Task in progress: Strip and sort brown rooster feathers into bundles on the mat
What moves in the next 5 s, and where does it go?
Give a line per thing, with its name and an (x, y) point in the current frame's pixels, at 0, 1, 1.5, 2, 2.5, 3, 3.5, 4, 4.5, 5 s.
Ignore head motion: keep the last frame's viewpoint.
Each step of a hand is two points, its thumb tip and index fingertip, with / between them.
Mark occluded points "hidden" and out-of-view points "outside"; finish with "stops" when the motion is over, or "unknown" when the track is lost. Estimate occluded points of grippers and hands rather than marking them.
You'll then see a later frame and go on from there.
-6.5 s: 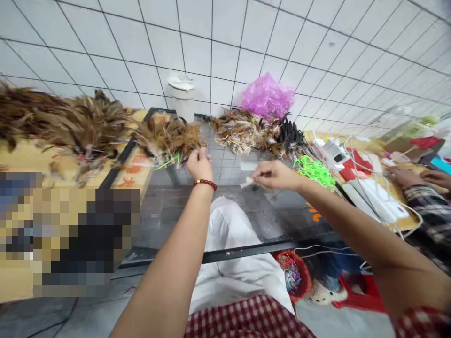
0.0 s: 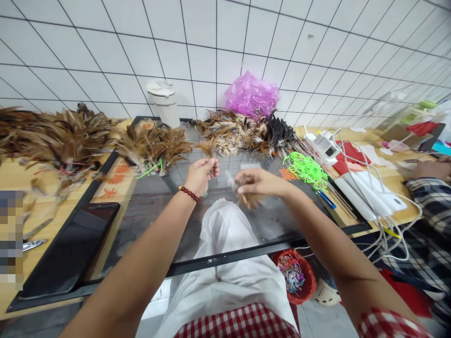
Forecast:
brown feather bundle with white stem: (248, 197) (234, 212) stops
small bunch of loose brown feathers: (209, 150) (191, 146) (192, 147) (194, 146) (192, 147) (197, 147) (199, 147) (201, 148) (215, 153) (215, 155)
left hand: (218, 160)/(218, 163) (201, 152)/(202, 157) (202, 152)/(204, 157) (202, 154)/(204, 157) (202, 153)/(204, 157) (206, 153)/(207, 157) (208, 155)/(208, 158) (210, 156)/(210, 159) (220, 164)/(221, 166) (223, 168)/(223, 172)
right hand: (242, 191)/(239, 188) (232, 137)/(232, 131) (229, 130)/(231, 131) (226, 150)/(227, 149) (239, 155)/(239, 146) (229, 162)/(227, 164) (240, 157)/(239, 157) (232, 178)/(231, 178) (223, 162)/(223, 166) (222, 163)/(221, 166)

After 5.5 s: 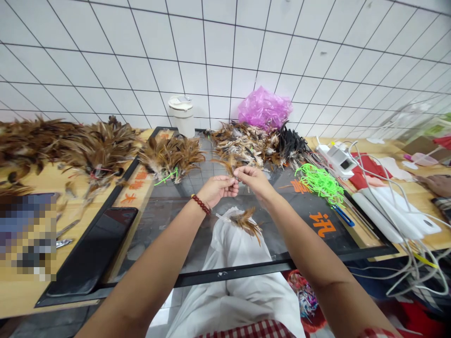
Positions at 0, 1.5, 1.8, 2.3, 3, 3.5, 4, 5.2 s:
left hand: (237, 180)/(237, 183) (234, 177)/(234, 179) (231, 172)/(231, 174) (231, 173)/(231, 175) (239, 178)/(238, 182) (231, 172)/(231, 175) (238, 177)/(237, 182) (239, 179)/(238, 183)
right hand: (235, 172)/(234, 174) (233, 181)/(235, 158) (254, 171)/(256, 173) (244, 174)/(246, 174) (243, 169)/(243, 169) (254, 179)/(249, 181) (241, 177)/(238, 178) (237, 171)/(238, 175)

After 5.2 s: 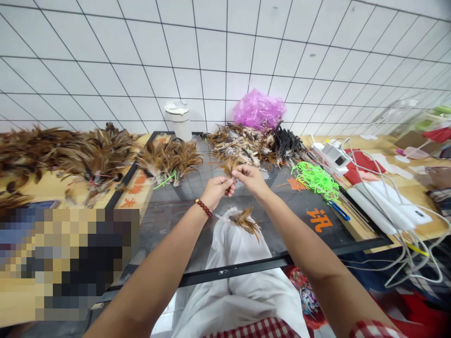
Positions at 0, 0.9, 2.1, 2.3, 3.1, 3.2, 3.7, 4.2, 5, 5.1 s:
small bunch of loose brown feathers: (230, 167) (223, 167) (221, 165) (222, 166) (225, 168) (224, 166) stops
left hand: (236, 180)/(235, 184) (230, 176)/(230, 177) (229, 174)/(229, 176) (230, 175)/(231, 177) (234, 178)/(233, 181) (232, 176)/(231, 178) (229, 174)/(229, 175) stops
right hand: (234, 172)/(235, 176) (229, 180)/(231, 165) (243, 166)/(245, 168) (236, 169)/(237, 171) (234, 170)/(235, 171) (243, 165)/(242, 166) (250, 169)/(248, 159) (247, 165)/(250, 163) (231, 172)/(233, 176) (228, 174)/(230, 177)

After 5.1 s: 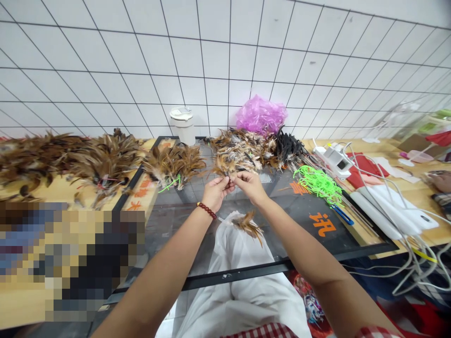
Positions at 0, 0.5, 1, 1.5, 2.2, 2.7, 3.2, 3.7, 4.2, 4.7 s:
right hand: (232, 178)/(233, 181) (233, 177)/(234, 178) (238, 173)/(241, 177) (233, 178)/(234, 180) (234, 180)/(236, 170) (247, 173)/(247, 166) (244, 172)/(242, 168) (244, 170)/(246, 173) (239, 175)/(241, 176) (238, 174)/(241, 179)

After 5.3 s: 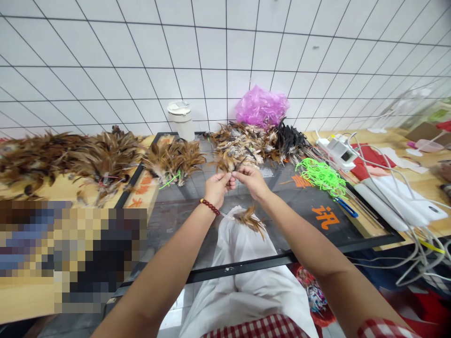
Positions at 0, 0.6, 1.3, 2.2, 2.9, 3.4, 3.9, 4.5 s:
small bunch of loose brown feathers: (227, 163) (230, 165) (223, 163) (229, 166) (226, 164) (227, 163) (241, 167) (233, 164)
left hand: (234, 172)/(232, 177) (238, 176)/(236, 180) (230, 172)/(231, 173) (236, 174)/(235, 177) (235, 174)/(234, 178) (236, 175)/(233, 179) (240, 186)/(242, 188) (238, 178)/(238, 180)
right hand: (233, 172)/(240, 176) (233, 172)/(241, 177) (249, 171)/(246, 169) (235, 171)/(240, 172) (232, 175)/(237, 175) (234, 177)/(236, 176) (237, 181)/(241, 183) (239, 172)/(242, 175)

